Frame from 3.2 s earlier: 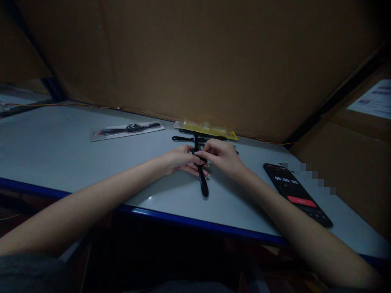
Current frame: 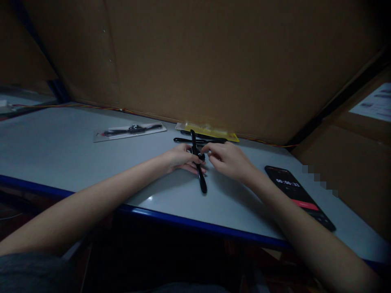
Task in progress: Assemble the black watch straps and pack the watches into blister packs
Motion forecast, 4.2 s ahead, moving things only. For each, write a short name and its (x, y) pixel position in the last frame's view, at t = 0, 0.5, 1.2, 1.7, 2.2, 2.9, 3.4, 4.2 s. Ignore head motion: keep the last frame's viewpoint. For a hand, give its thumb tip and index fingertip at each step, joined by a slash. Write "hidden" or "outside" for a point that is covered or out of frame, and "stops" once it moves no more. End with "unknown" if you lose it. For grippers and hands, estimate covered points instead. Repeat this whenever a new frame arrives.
black two-handled strap-shaped tool: (197, 157) (197, 158) (199, 160) (199, 157) (198, 157) (198, 158) (187, 146) (173, 143)
left hand: (204, 165)/(204, 154) (203, 165)/(204, 155) (206, 167)/(207, 157) (206, 166)/(207, 154) (205, 166)/(207, 153) (205, 161)/(207, 155) (203, 154)/(198, 147) (186, 133)/(185, 138)
right hand: (211, 156)/(202, 155) (212, 156)/(203, 155) (203, 157)/(205, 156) (203, 156)/(204, 153) (203, 157)/(205, 155) (203, 147)/(210, 160) (227, 134)/(228, 137) unknown

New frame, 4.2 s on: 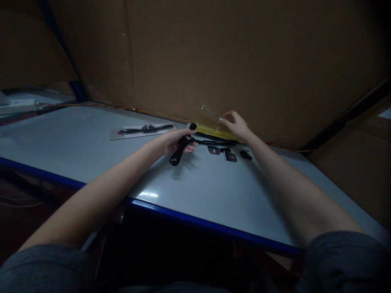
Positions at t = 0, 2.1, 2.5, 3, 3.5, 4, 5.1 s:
black two-handled strap-shaped tool: (184, 142) (213, 139) (199, 149) (194, 146) (194, 146) (193, 145) (192, 154)
clear plastic blister shell: hidden (216, 143) (200, 150) (196, 148) (196, 148) (195, 148) (193, 160)
yellow backing card: (217, 133) (217, 133) (217, 133) (217, 132) (218, 132) (221, 126) (220, 141)
left hand: (197, 133)/(196, 137) (194, 118)/(191, 119) (204, 142)/(204, 143) (198, 141)/(199, 142) (199, 140)/(198, 140) (199, 140)/(198, 139) (208, 155)/(210, 149)

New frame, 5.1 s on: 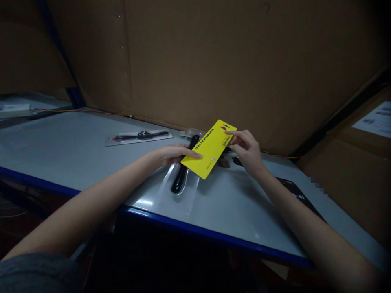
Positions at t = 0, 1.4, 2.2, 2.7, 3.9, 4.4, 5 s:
black two-handled strap-shaped tool: (186, 161) (168, 135) (170, 135) (177, 133) (188, 96) (149, 138) (148, 140)
clear plastic blister shell: (186, 167) (167, 135) (170, 135) (177, 131) (187, 96) (147, 139) (145, 142)
yellow backing card: (210, 149) (249, 177) (246, 173) (218, 169) (188, 110) (147, 142) (145, 146)
left hand: (201, 162)/(204, 157) (167, 127)/(165, 124) (170, 127)/(170, 125) (193, 137)/(190, 131) (183, 121)/(185, 108) (163, 138)/(157, 132) (180, 136)/(179, 130)
right hand: (232, 144)/(225, 135) (239, 165)/(236, 166) (236, 164)/(235, 166) (214, 158)/(217, 157) (232, 137)/(225, 151) (240, 134)/(231, 147) (233, 139)/(232, 147)

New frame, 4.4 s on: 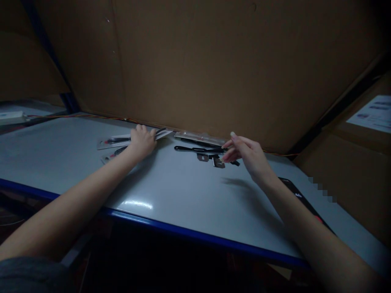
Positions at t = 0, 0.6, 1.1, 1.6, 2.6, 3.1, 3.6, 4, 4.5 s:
black two-handled strap-shaped tool: (203, 151) (203, 151) (203, 151) (203, 151) (203, 151) (203, 151) (212, 147) (200, 166) (193, 161)
left hand: (157, 141)/(152, 135) (174, 138)/(174, 133) (184, 134)/(190, 134) (191, 131)/(195, 131) (195, 148)/(192, 143) (194, 145)/(194, 145) (202, 154)/(205, 144) (212, 164)/(215, 166) (199, 153)/(203, 158)
right hand: (232, 135)/(225, 147) (226, 140)/(225, 147) (225, 141)/(225, 148) (225, 141)/(224, 148) (224, 142)/(224, 148) (224, 143)/(225, 149) (235, 147)/(225, 137) (221, 152)/(223, 136) (216, 171)/(222, 164)

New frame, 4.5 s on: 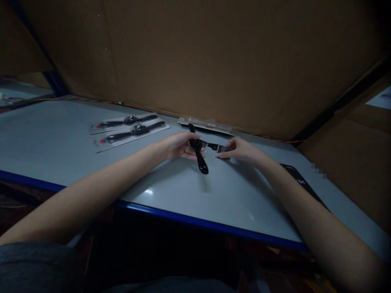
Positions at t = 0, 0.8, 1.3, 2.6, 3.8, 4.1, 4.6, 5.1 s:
black two-handled strap-shaped tool: (197, 146) (208, 153) (201, 148) (208, 162) (197, 152) (197, 151) (198, 152) (200, 155)
flat metal blade plate: (223, 150) (213, 147) (203, 145) (208, 155) (201, 144) stops
small black cap plate: (213, 146) (213, 146) (213, 146) (208, 158) (198, 151) (199, 150) (200, 151) (202, 153)
left hand: (201, 138)/(205, 144) (210, 143)/(217, 152) (205, 143)/(208, 145) (214, 150)/(219, 164) (202, 145)/(202, 147) (202, 145)/(202, 146) (204, 145)/(204, 148) (204, 156)/(205, 150)
right hand: (218, 157)/(225, 150) (206, 148)/(211, 140) (216, 134)/(216, 136) (206, 161)/(209, 143) (241, 143)/(240, 139) (240, 145)/(240, 139) (242, 144)/(240, 144) (242, 148)/(240, 149)

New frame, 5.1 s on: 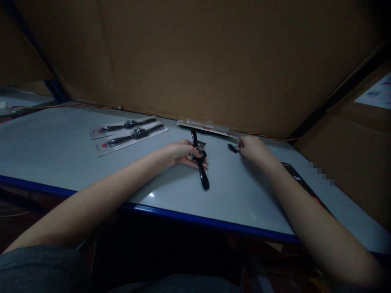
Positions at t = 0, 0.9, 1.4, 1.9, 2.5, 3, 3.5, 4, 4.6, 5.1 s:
small metal screw: (238, 146) (227, 138) (206, 150) stops
right hand: (240, 148)/(238, 149) (228, 141)/(228, 139) (209, 152)/(203, 149) (209, 155)/(201, 159) (209, 155)/(202, 157) (209, 156)/(205, 161) (206, 151)/(211, 157) (207, 152)/(205, 148) (203, 151)/(210, 157) (206, 153)/(208, 154)

